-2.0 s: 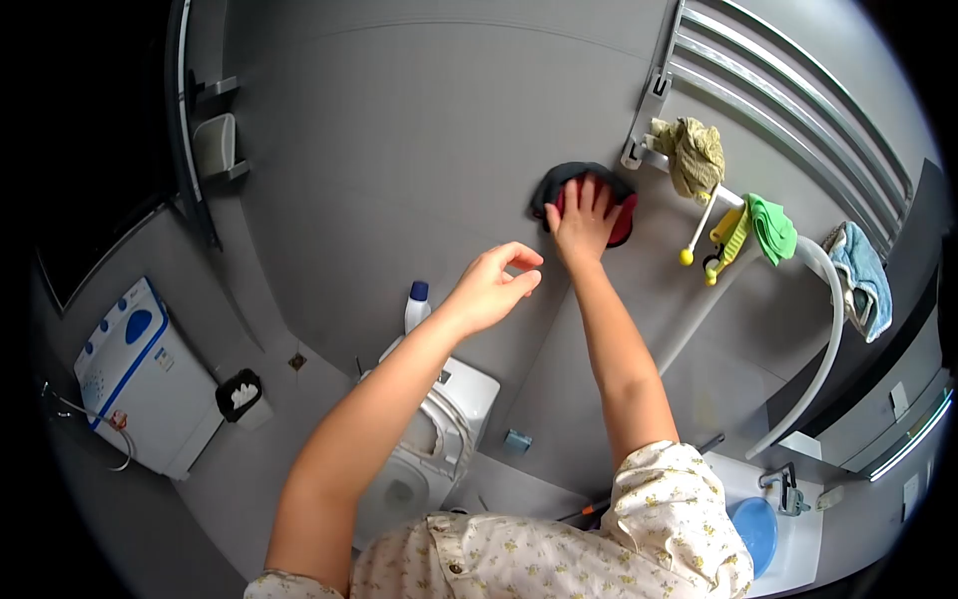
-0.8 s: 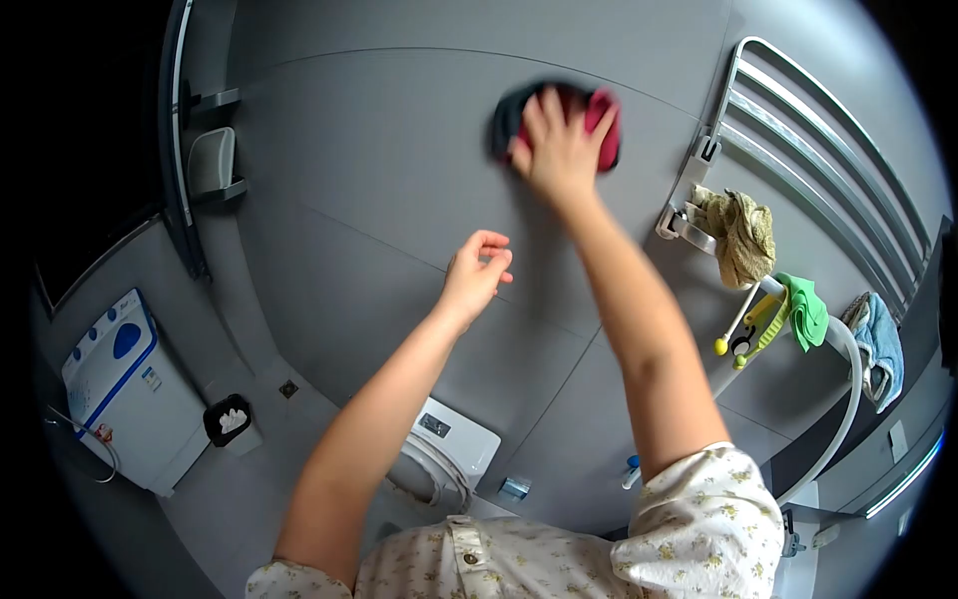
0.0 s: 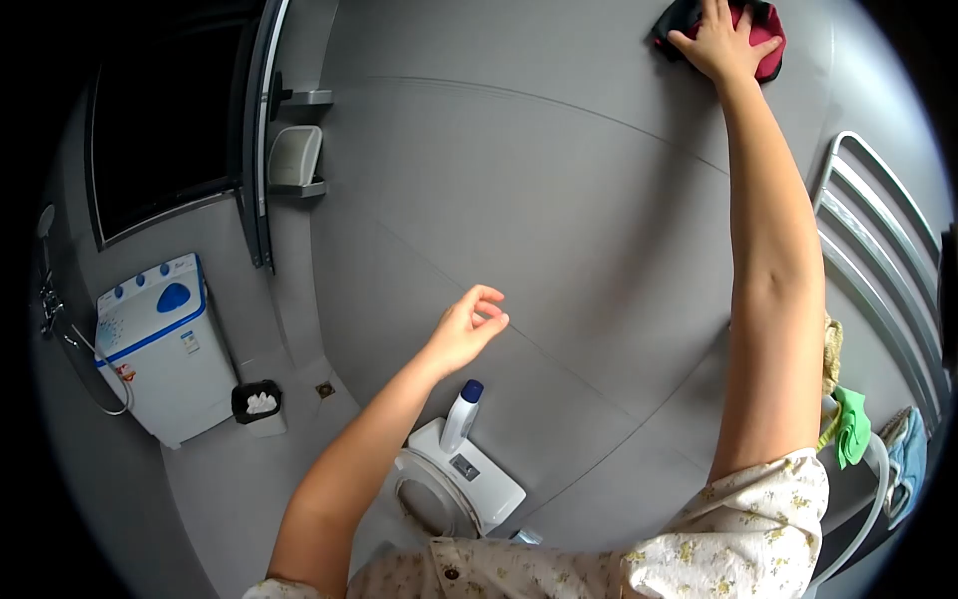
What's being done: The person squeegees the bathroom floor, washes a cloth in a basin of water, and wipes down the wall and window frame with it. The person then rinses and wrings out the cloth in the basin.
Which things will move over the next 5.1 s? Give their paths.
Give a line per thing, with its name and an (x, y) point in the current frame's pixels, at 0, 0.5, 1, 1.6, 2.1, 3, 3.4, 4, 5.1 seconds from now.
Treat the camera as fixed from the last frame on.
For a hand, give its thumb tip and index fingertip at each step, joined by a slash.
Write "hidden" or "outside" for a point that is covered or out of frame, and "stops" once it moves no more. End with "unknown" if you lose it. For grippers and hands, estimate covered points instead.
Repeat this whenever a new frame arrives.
pink and dark gray cloth: (726, 36) (512, 199) (588, 378) (565, 398) (453, 361) (495, 453) (438, 425) (469, 456) (509, 500)
white bottle with blue cap: (461, 416) (461, 416) (461, 416) (466, 411) (422, 404) (425, 403) (409, 405) (448, 416) (458, 418)
left hand: (507, 319)/(503, 303) (489, 372)/(489, 364) (476, 406)/(474, 397) (474, 403)/(462, 385) (428, 397)/(413, 391) (430, 398)/(417, 388) (412, 397)/(399, 387) (455, 408)/(441, 400) (465, 430)/(433, 403)
right hand: (677, 27)/outside (491, 234)/(480, 195) (562, 401)/(559, 365) (547, 413)/(539, 382) (465, 384)/(445, 366) (497, 470)/(490, 457) (418, 450)/(409, 437) (476, 467)/(469, 457) (508, 513)/(518, 498)

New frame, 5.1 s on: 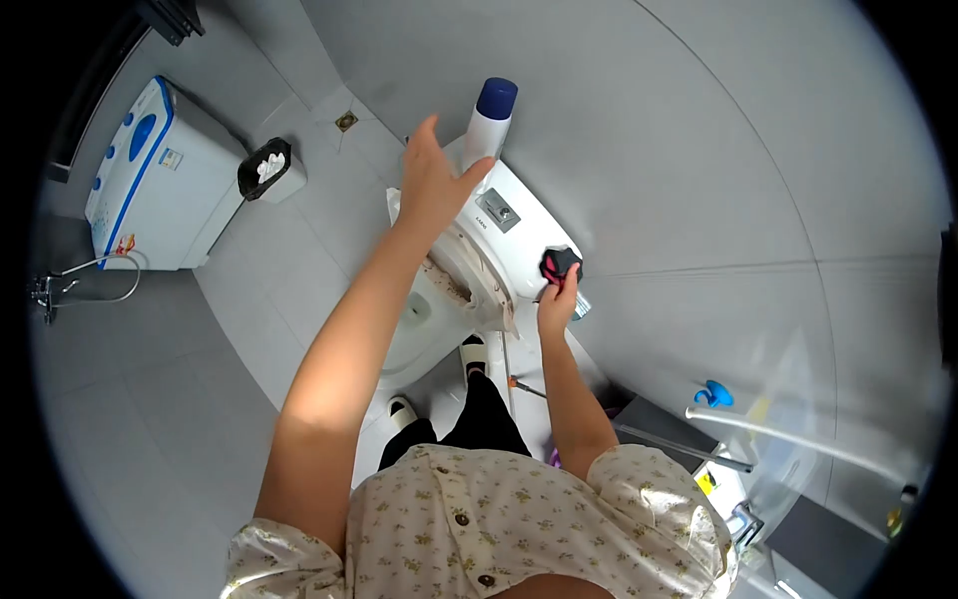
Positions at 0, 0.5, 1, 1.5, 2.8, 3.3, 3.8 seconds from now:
pink and dark gray cloth: (558, 265) (597, 258) (530, 363) (222, 371) (146, 94) (118, 142) (137, 66)
left hand: (489, 165)/(432, 118) (445, 255)/(425, 214) (340, 292)/(333, 266) (152, 375)/(156, 362) (86, 122)/(90, 106) unknown
right hand: (553, 284)/(571, 264) (597, 283)/(599, 263) (543, 345)/(541, 350) (226, 369)/(226, 364) (138, 79)/(156, 47) (116, 126)/(120, 115) (134, 68)/(144, 45)

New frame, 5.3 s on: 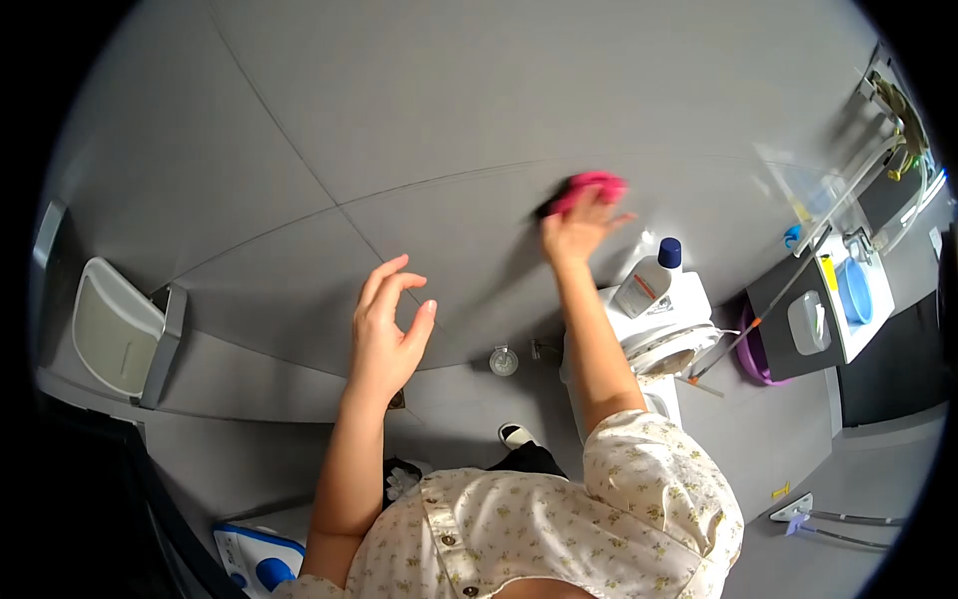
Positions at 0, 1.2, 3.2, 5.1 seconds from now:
pink and dark gray cloth: (584, 193) (545, 267) (552, 277) (556, 286)
right hand: (549, 215)/(584, 192) (532, 274)/(558, 260) (562, 258)/(572, 267) (525, 280)/(567, 278)

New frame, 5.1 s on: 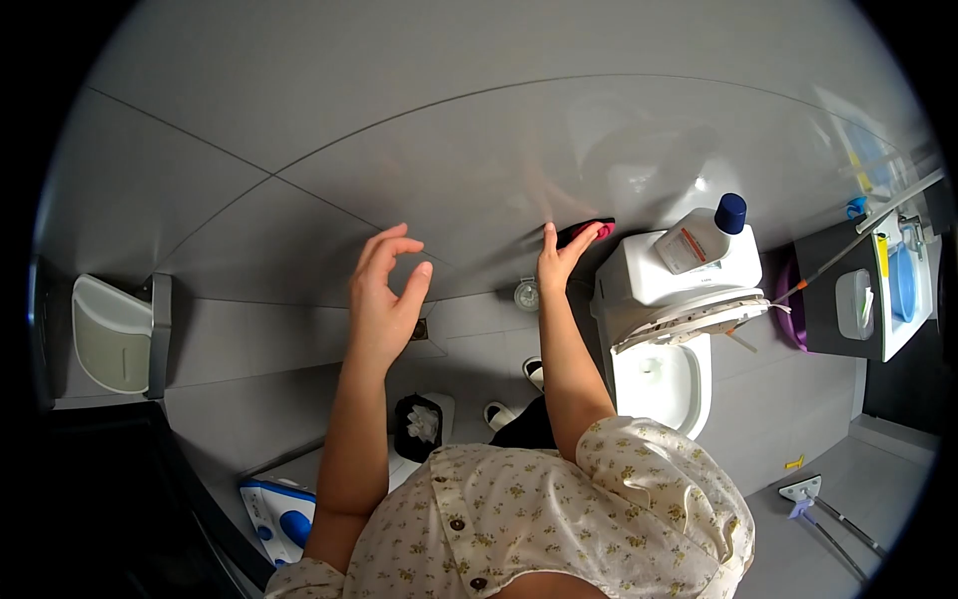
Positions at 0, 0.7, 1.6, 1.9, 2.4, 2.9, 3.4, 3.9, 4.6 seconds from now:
pink and dark gray cloth: (585, 232) (585, 232) (620, 210) (630, 217) (386, 266) (597, 242) (374, 248) (458, 213) (695, 66)
right hand: (547, 224)/(599, 222) (547, 225)/(601, 221) (609, 218)/(645, 202) (628, 206)/(644, 213) (440, 249)/(402, 238) (625, 223)/(600, 202) (405, 227)/(388, 231) (408, 230)/(427, 194) (594, 42)/(703, 39)

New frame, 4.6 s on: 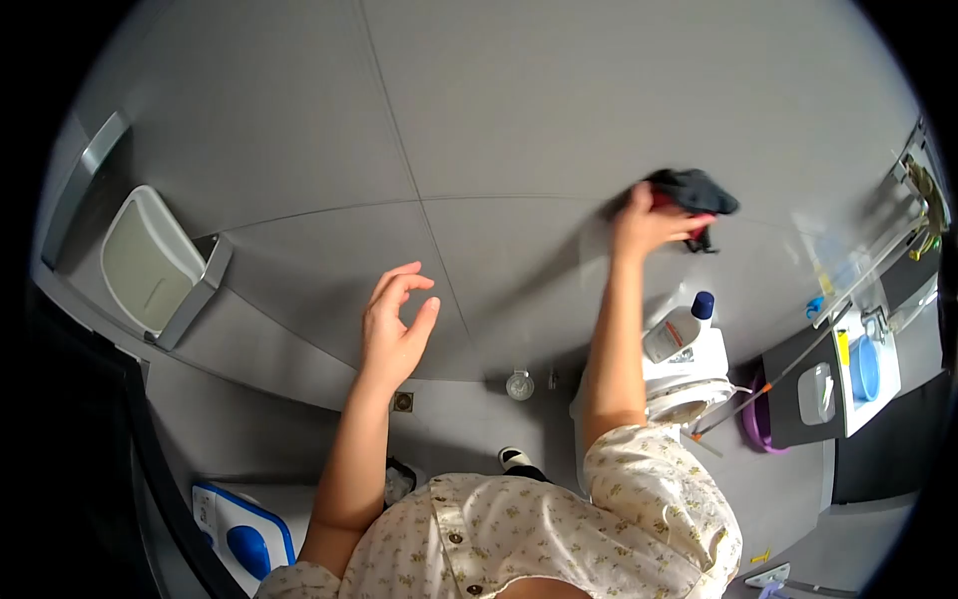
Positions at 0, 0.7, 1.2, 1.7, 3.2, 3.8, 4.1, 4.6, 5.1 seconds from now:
pink and dark gray cloth: (686, 201) (626, 176) (613, 96) (725, 123) outside hidden hidden hidden hidden
left hand: (433, 299)/(427, 285) (490, 270)/(485, 248) (457, 250)/(449, 232) (487, 239)/(482, 220) outside unknown
right hand: (635, 183)/(693, 185) (662, 165)/(660, 148) (582, 85)/(589, 68) (717, 120)/(731, 101) outside unknown

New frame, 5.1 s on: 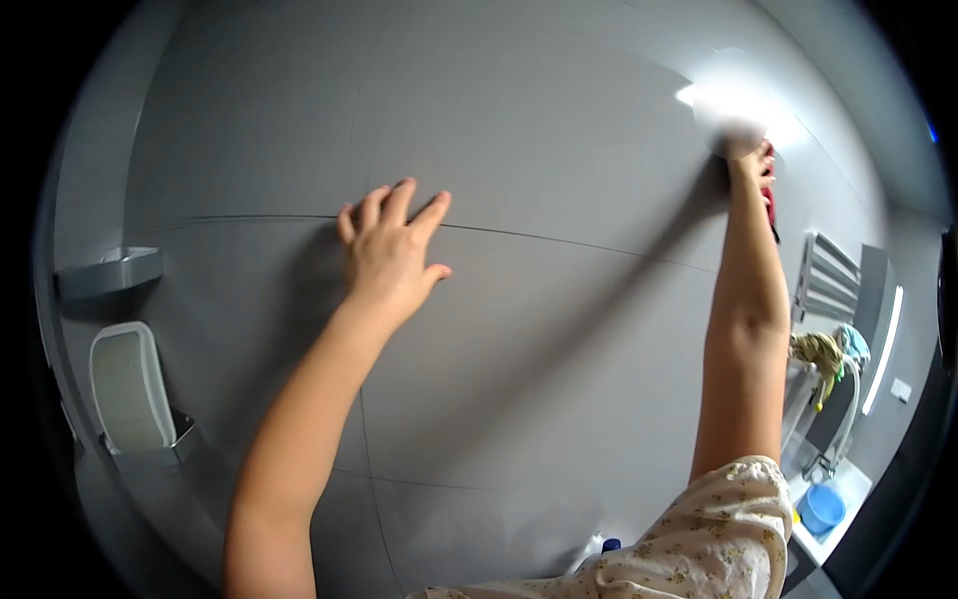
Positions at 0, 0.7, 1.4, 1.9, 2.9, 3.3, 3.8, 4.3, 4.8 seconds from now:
pink and dark gray cloth: (757, 165) (288, 183) (421, 128) (406, 96) (382, 46) (203, 101) (315, 116) (280, 53) (156, 142)
left hand: (438, 268)/(443, 199) (277, 332)/(269, 307) (247, 335)/(241, 318) (247, 368)/(242, 348) (417, 53)/(422, 19) (222, 92)/(208, 74) (351, 141)/(352, 86) (312, 62)/(306, 23) (175, 115)/(154, 120)
right hand: (730, 130)/(768, 144) (286, 229)/(258, 190) (380, 147)/(400, 92) (276, 453)/(268, 449) (357, 223)/(359, 206) (347, 232)/(352, 200) (342, 229)/(348, 199) (295, 247)/(312, 204) (279, 247)/(313, 203)

